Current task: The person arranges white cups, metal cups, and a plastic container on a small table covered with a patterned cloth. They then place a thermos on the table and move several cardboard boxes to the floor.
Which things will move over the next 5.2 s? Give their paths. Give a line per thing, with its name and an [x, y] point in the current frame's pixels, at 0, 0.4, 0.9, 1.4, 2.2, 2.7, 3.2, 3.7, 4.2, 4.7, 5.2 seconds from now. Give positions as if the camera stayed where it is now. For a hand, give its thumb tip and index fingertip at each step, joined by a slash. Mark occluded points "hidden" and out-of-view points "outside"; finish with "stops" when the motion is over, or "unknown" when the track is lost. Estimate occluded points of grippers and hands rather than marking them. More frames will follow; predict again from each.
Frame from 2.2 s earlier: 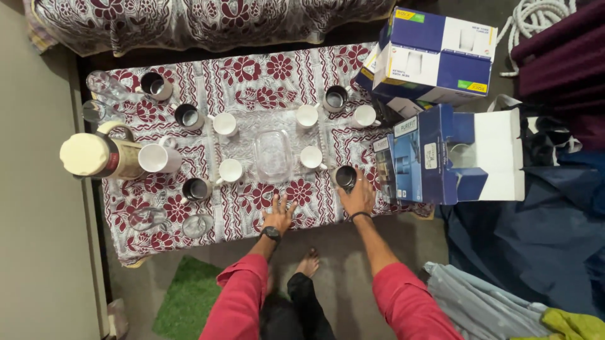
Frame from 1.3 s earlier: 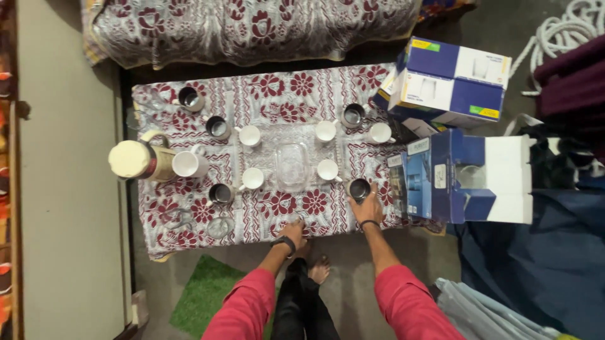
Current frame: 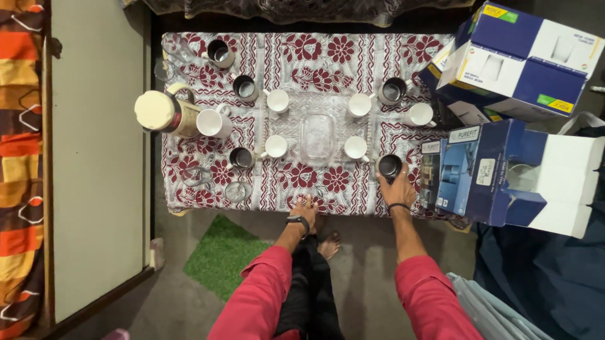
open blue box of glasses: [510, 175] [510, 175] [510, 175] [510, 175] [501, 177] [522, 178] [509, 183] [502, 189] [507, 184] [497, 177] [508, 183]
left hand: [313, 231]/[316, 200] [312, 217]/[317, 200] [315, 237]/[317, 206] [349, 252]/[343, 214] [450, 268]/[445, 210] [527, 291]/[565, 250] [492, 277]/[508, 247] [464, 244]/[467, 227] [481, 233]/[457, 212] [468, 211]/[447, 188] [482, 224]/[470, 205]
right hand: [378, 175]/[407, 162] [378, 177]/[409, 163] [384, 194]/[429, 178] [394, 248]/[423, 230] [511, 258]/[552, 242] [574, 255]/[604, 235] [565, 255]/[591, 237] [569, 234]/[576, 225] [578, 236]/outside [581, 226]/outside [578, 235]/[577, 212]

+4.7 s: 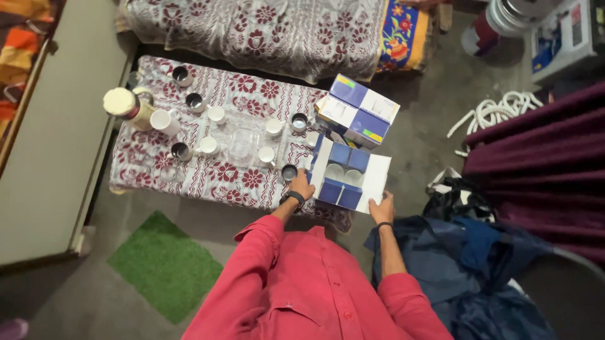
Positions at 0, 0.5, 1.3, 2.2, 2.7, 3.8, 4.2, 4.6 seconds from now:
open blue box of glasses: [346, 176] [346, 176] [337, 199] [302, 263] [297, 259] [297, 241] stops
left hand: [313, 183]/[304, 168] [316, 188]/[311, 176] [299, 207]/[293, 197] [270, 275]/[263, 265] [267, 270]/[267, 261] [277, 255]/[272, 243] [289, 251]/[286, 234] [289, 227]/[288, 208]
right hand: [370, 195]/[387, 186] [366, 200]/[372, 190] [350, 234]/[357, 226] [316, 296]/[329, 288] [308, 279]/[317, 274] [305, 254]/[319, 247] [313, 235]/[331, 228] [305, 208]/[334, 202]

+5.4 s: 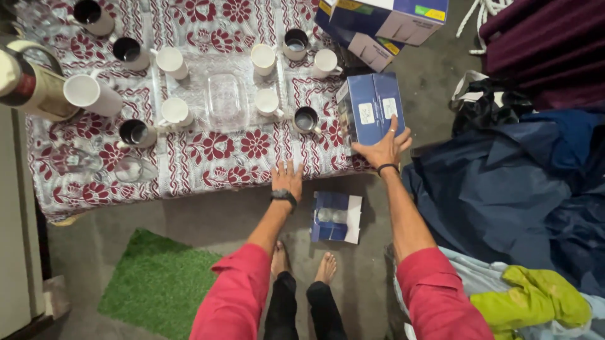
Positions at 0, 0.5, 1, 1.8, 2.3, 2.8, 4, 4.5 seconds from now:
closed blue box with white stickers: [372, 110] [375, 118] [397, 184] [386, 203] [364, 197] [364, 202] [369, 230] [369, 230]
blue and white checkered box: [392, 14] [392, 14] [392, 14] [392, 14] [392, 14] [392, 14] [392, 14] outside
left hand: [297, 188]/[299, 162] [293, 175]/[297, 160] [287, 175]/[289, 160] [287, 202]/[289, 160] [287, 201]/[287, 162] [283, 197]/[285, 162] [290, 202]/[290, 186] [290, 209]/[289, 194]
right hand: [353, 146]/[396, 114] [363, 156]/[401, 123] [387, 218]/[428, 191] [372, 220]/[402, 210] [350, 219]/[377, 204] [354, 221]/[377, 210] [397, 152]/[408, 142] [429, 40]/[412, 53]

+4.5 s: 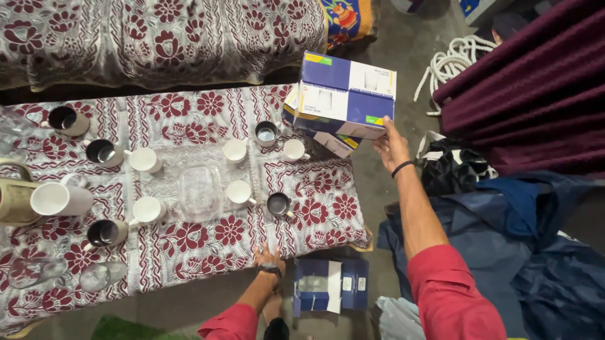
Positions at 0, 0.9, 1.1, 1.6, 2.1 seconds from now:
blue and white checkered box: [346, 93] [348, 113] [353, 122] [410, 228] [396, 289]
left hand: [279, 274]/[278, 258] [276, 273]/[276, 262] [277, 268]/[276, 260] [263, 267]/[263, 248] [266, 293]/[271, 246]
right hand: [387, 119]/[376, 128] [377, 136]/[364, 136] [381, 151]/[366, 149] [431, 273]/[416, 257] [406, 319]/[394, 310]

